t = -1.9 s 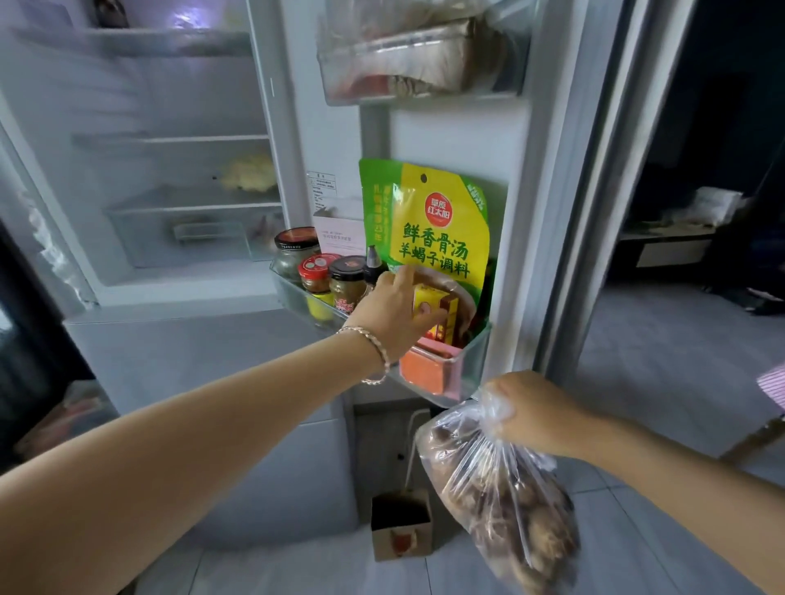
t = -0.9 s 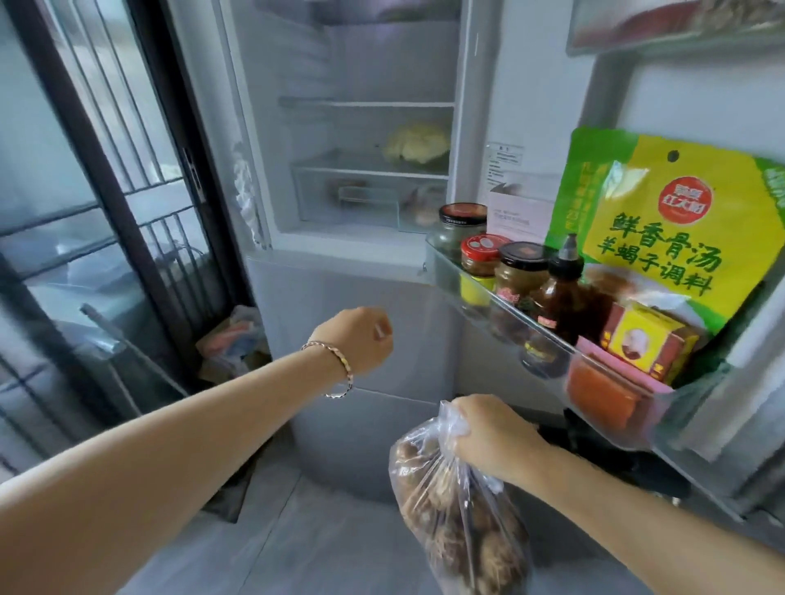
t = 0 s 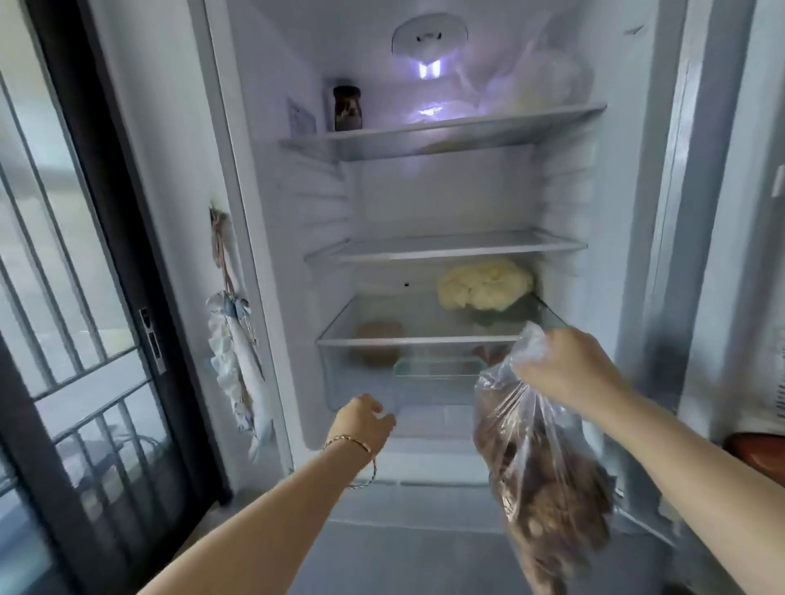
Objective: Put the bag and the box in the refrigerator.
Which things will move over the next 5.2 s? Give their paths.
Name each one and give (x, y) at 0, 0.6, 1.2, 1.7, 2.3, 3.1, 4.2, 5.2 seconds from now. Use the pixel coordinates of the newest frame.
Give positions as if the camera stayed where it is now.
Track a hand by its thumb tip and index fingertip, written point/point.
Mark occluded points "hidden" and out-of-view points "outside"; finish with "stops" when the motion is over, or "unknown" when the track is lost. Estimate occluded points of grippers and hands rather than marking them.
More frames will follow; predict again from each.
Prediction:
clear bag of mushrooms: (542, 472) (524, 455) (570, 584) outside (414, 342) (373, 401) (386, 427) (350, 452)
clear plastic fridge drawer: (429, 372) (429, 372) (430, 409) (412, 447) stops
left hand: (388, 416)/(380, 408) (429, 367)/(424, 378) (419, 395)/(425, 414) (456, 479)/(452, 480) (392, 347)/(376, 275) (354, 421)/(351, 378) (376, 415)/(396, 401) outside
right hand: (523, 365)/(540, 379) (521, 381)/(528, 383) (568, 453)/(576, 460) (599, 482)/(573, 469) (400, 227)/(393, 221) (381, 370)/(385, 365) (420, 380)/(410, 382) outside

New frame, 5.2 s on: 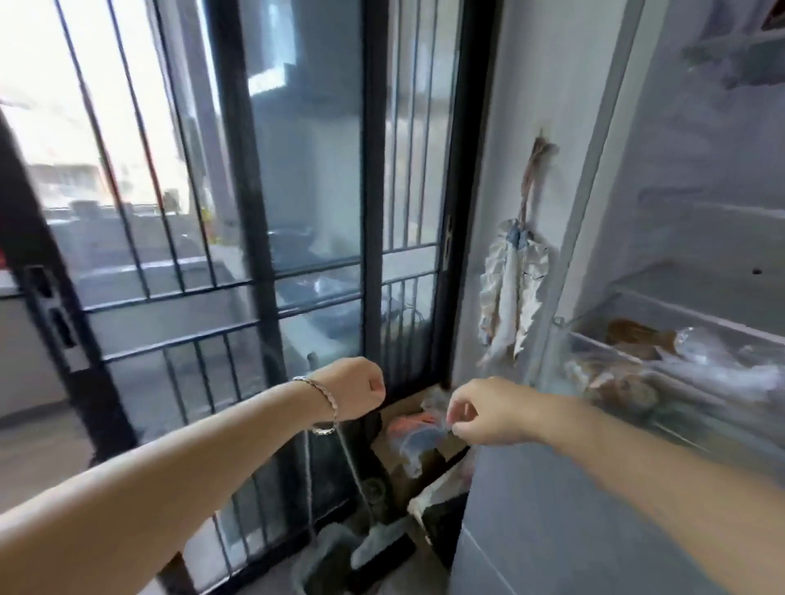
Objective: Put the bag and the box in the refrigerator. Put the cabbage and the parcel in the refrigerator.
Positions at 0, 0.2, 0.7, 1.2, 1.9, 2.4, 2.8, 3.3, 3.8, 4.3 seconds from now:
left hand: (381, 385)/(379, 400) outside unknown
right hand: (449, 423)/(442, 421) (300, 557)/(301, 550) unknown

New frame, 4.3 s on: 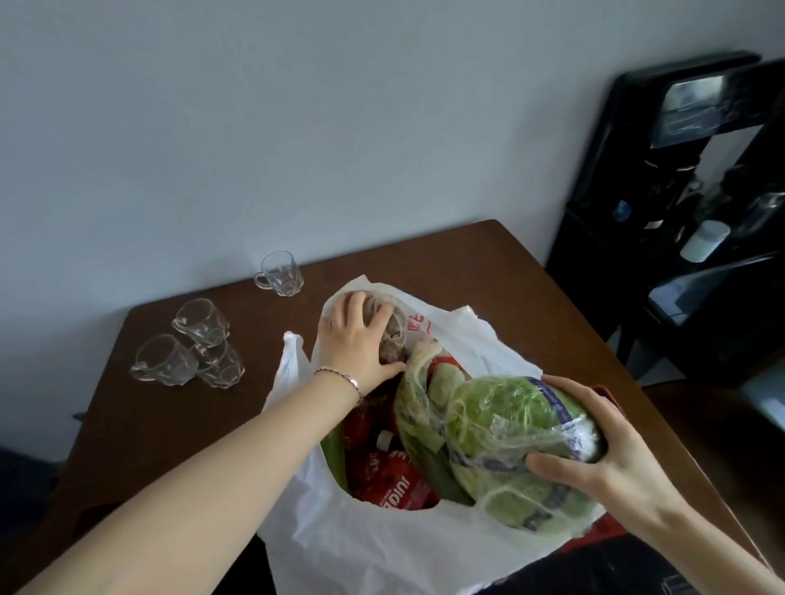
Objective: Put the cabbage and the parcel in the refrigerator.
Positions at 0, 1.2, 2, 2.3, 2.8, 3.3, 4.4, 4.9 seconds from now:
plastic-wrapped green cabbage: (522, 444) (675, 478) hidden hidden hidden hidden hidden hidden
small brown wrapped parcel: (378, 324) (513, 309) hidden hidden hidden hidden hidden hidden
left hand: (406, 366)/(388, 301) (509, 350)/(551, 277) unknown
right hand: (542, 494)/(533, 380) outside unknown

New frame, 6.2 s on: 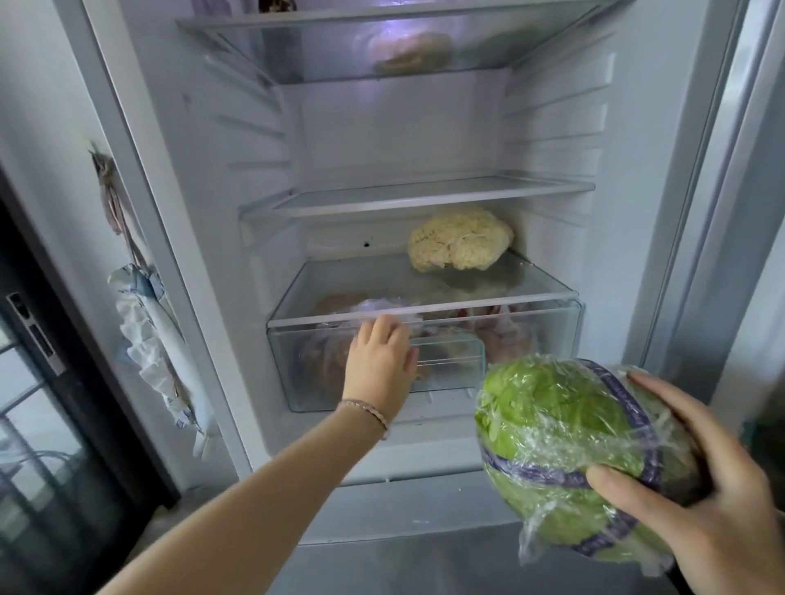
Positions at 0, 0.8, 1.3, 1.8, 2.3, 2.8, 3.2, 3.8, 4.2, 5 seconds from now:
plastic-wrapped green cabbage: (583, 456) (561, 419) (369, 266) (357, 257) (363, 251) (344, 248) (348, 247) (349, 236) (338, 236) (337, 239)
left hand: (410, 352)/(405, 344) (419, 334)/(419, 351) (389, 303)/(359, 240) (361, 256)/(331, 234) (353, 243)/(325, 225) (348, 257)/(310, 239) (358, 264)/(311, 228) (321, 251)/(321, 232) (328, 298)/(322, 291) (315, 350)/(309, 327)
right hand: (613, 525)/(612, 370) (565, 459)/(587, 360) (362, 313)/(377, 245) (364, 265)/(424, 199) (354, 259)/(393, 216) (344, 248)/(367, 246) (346, 245)/(375, 224) (333, 255)/(383, 223) (315, 254)/(357, 231) (361, 367)/(377, 374)

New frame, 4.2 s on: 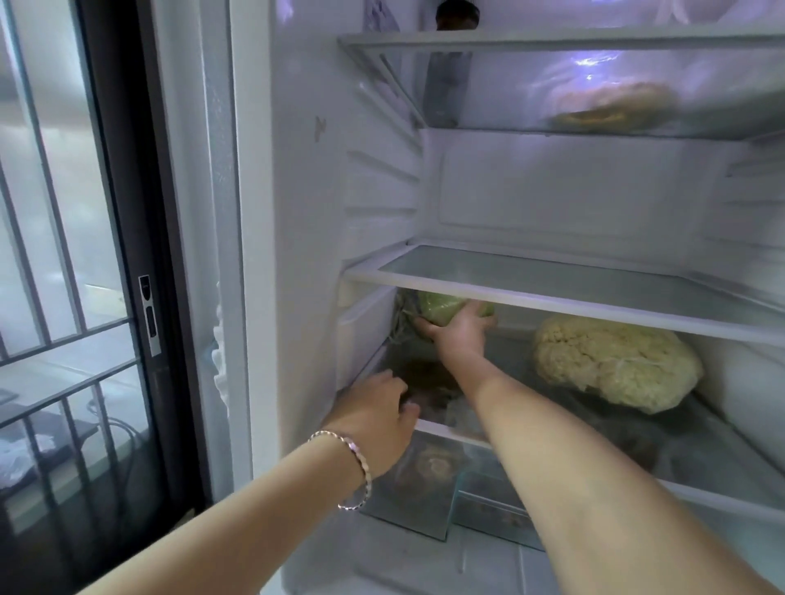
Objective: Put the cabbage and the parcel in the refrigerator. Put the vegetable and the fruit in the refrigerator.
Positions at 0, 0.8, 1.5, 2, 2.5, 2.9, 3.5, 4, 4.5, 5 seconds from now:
left hand: (416, 392)/(410, 376) (381, 468)/(382, 425) unknown
right hand: (413, 320)/(469, 303) (438, 540)/(461, 565) unknown

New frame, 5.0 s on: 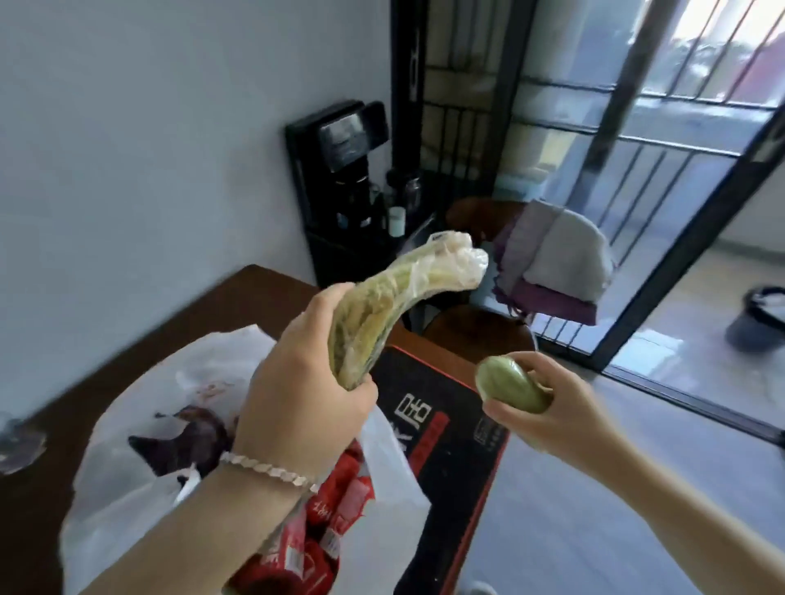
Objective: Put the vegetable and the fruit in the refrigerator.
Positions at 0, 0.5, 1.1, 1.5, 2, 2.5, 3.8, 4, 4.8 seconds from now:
wrapped leafy green vegetable: (362, 325) outside hidden hidden hidden hidden hidden hidden hidden
pale green wrapped gourd: (512, 384) outside hidden hidden hidden hidden hidden hidden hidden
left hand: (369, 376)/(360, 287) outside unknown
right hand: (479, 413)/(488, 372) outside unknown

